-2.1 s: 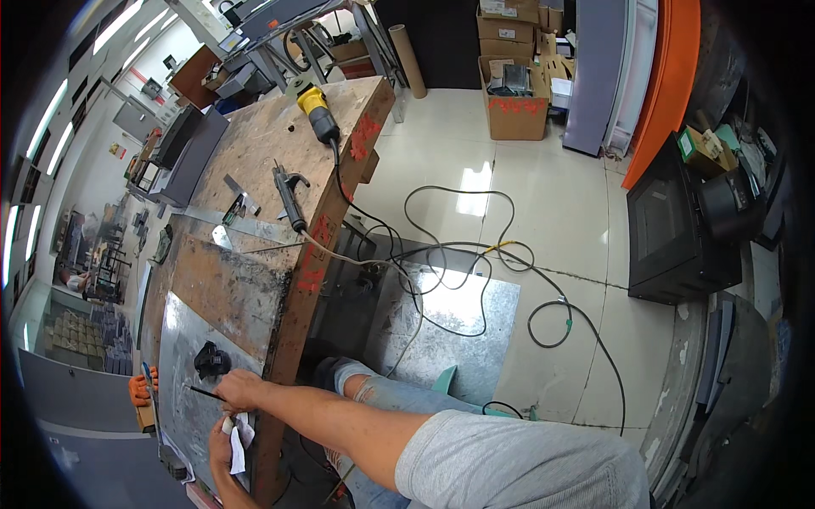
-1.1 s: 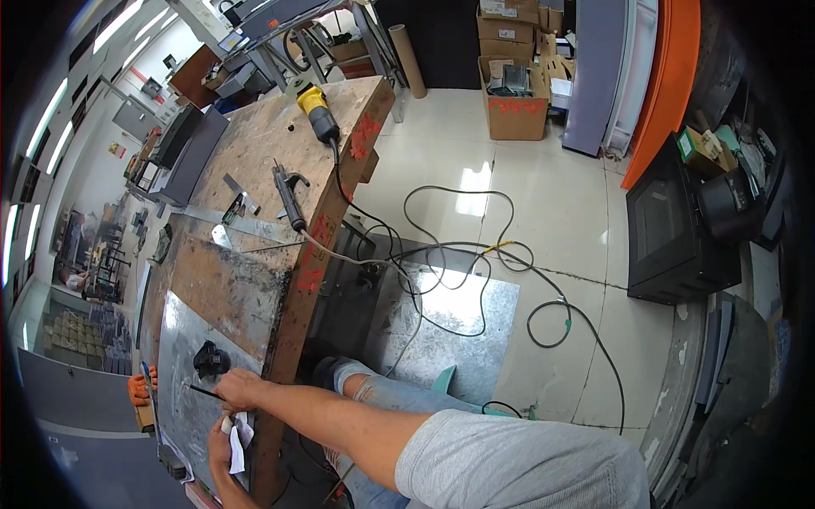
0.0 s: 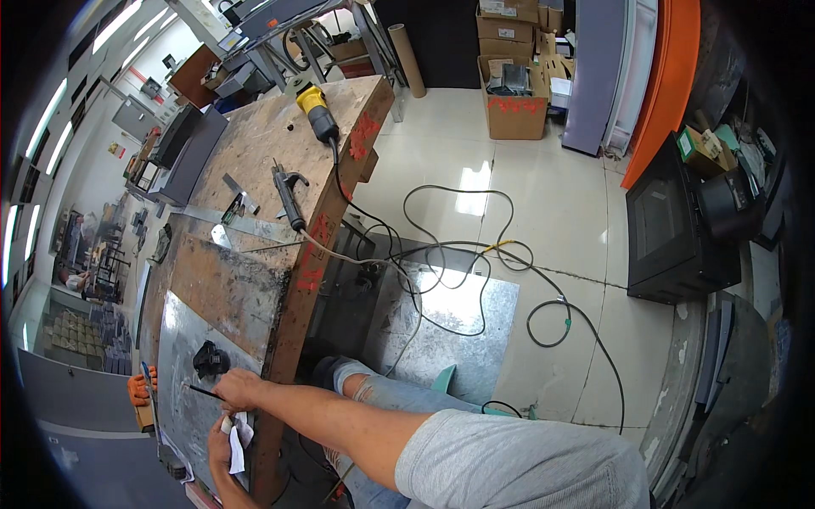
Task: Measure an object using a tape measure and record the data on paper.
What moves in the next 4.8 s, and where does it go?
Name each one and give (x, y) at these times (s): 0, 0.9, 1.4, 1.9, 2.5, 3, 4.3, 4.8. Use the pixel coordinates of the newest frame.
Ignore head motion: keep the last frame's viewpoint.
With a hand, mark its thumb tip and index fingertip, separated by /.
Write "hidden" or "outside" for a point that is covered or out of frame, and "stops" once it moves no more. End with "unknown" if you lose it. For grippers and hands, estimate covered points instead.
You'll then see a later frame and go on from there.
black pencil: (211, 394) (213, 393) (212, 395) (212, 396) (213, 395) (212, 394) (214, 394) (237, 381)
left hand: (228, 417)/(236, 411) (229, 416)/(237, 412) (228, 417)/(236, 413) (229, 417)/(237, 413) (229, 416)/(238, 412) (229, 417)/(237, 412) (230, 418)/(237, 411) (246, 417)/(250, 408)
right hand: (227, 408)/(226, 398) (227, 406)/(227, 398) (226, 407)/(225, 398) (227, 408)/(227, 398) (227, 408)/(228, 398) (227, 408)/(227, 398) (228, 407)/(229, 397) (236, 398)/(242, 386)

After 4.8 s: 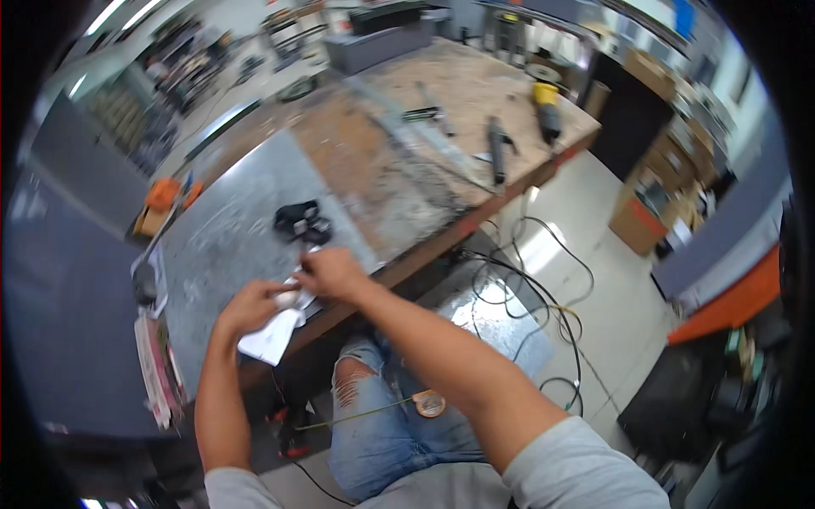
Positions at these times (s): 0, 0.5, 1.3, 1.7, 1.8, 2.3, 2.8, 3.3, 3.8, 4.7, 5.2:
black pencil: (304, 261) (334, 252) (350, 252) (354, 251) (353, 251) (355, 250) (350, 256) stops
right hand: (292, 277)/(304, 269) (305, 278)/(322, 278) (320, 274)/(332, 276) (325, 275)/(334, 277) (324, 274)/(333, 276) (324, 272)/(333, 275) (319, 275)/(329, 277) stops

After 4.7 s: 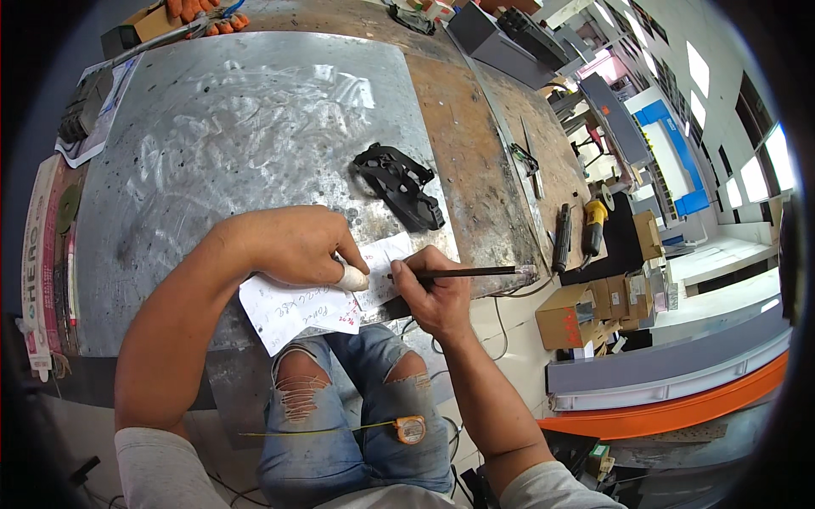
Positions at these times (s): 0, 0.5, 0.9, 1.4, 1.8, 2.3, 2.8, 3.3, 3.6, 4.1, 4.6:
left hand: (353, 284)/(361, 274) (352, 285)/(361, 274) (354, 286)/(360, 273) (361, 298)/(363, 273) (362, 301)/(364, 278) (361, 299)/(365, 277) (358, 299)/(363, 281) (353, 298)/(363, 281) (360, 299)/(364, 278) (352, 296)/(362, 280) (361, 300)/(366, 279)
right hand: (395, 267)/(406, 277) (397, 266)/(408, 280) (410, 260)/(417, 271) (405, 259)/(412, 261) (404, 262)/(410, 269) (399, 264)/(409, 274) (397, 262)/(407, 273) (397, 262)/(407, 273) (402, 259)/(412, 272) (403, 263)/(413, 276) (405, 259)/(420, 277)

